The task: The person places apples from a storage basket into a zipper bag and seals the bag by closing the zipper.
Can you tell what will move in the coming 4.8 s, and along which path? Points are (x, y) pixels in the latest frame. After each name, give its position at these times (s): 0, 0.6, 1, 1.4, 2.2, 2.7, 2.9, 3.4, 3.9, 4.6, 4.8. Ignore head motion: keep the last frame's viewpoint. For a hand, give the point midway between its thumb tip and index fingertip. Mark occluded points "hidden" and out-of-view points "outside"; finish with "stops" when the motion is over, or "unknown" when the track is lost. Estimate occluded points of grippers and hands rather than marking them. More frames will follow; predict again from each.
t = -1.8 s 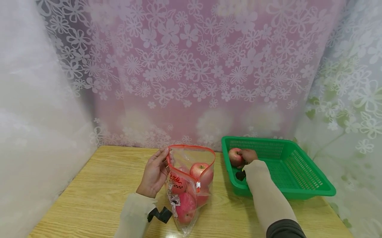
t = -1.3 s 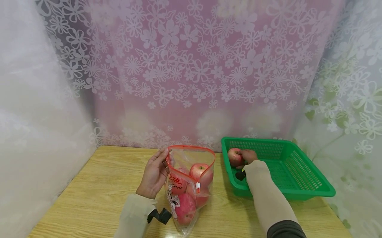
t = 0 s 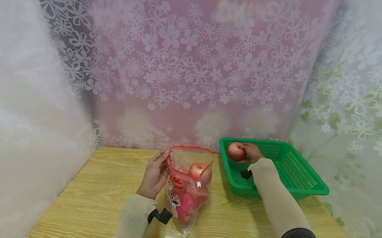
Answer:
red apple: (236, 151) (236, 151) (236, 151) (235, 151) (233, 149) (226, 146) (222, 147) (205, 148) (195, 154) (190, 180) (190, 180)
right hand: (244, 145) (244, 144) (244, 143) (243, 143) (238, 139) (230, 136) (224, 136) (207, 137) (197, 145) (197, 148) (200, 147)

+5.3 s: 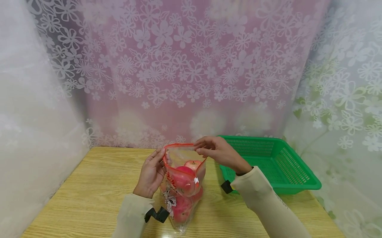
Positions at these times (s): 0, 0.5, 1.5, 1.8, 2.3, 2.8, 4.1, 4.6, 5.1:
left hand: (169, 149) (169, 149) (169, 149) (169, 149) (170, 149) (171, 150) (171, 146) (179, 145) (177, 148)
right hand: (199, 148) (200, 150) (206, 168) (205, 178) (201, 191) (201, 187) (203, 185) stops

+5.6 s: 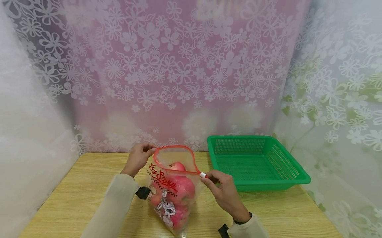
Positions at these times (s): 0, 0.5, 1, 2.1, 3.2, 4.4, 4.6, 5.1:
clear Toy Story zipper bag with red seal: (174, 189) (175, 185) (174, 179) (170, 172) (173, 171) (180, 176) stops
left hand: (161, 149) (149, 144) (144, 146) (136, 150) (143, 154) (202, 147) (206, 148) (208, 149)
right hand: (204, 179) (213, 163) (216, 155) (212, 141) (211, 144) (209, 147) stops

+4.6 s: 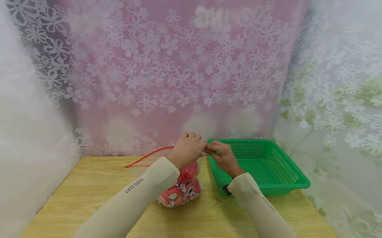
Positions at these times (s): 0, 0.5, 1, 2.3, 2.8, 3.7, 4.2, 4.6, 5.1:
left hand: (205, 151) (207, 153) (207, 154) (145, 164) (140, 165) (141, 162) stops
right hand: (207, 151) (207, 151) (207, 153) (210, 151) (211, 152) (212, 152) (213, 152) (209, 155) (209, 162)

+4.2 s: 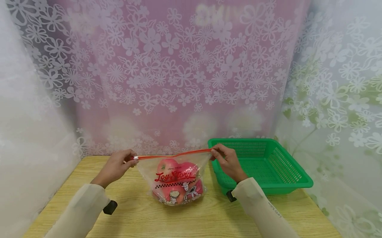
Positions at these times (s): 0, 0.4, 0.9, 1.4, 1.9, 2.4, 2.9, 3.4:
clear Toy Story zipper bag with red seal: (176, 178) (176, 180) (176, 183) (171, 209) (169, 201) (166, 196) stops
left hand: (143, 161) (144, 160) (145, 161) (142, 169) (142, 161) (144, 167) stops
right hand: (215, 152) (211, 155) (211, 162) (210, 179) (205, 168) (203, 164) (199, 165) (196, 161)

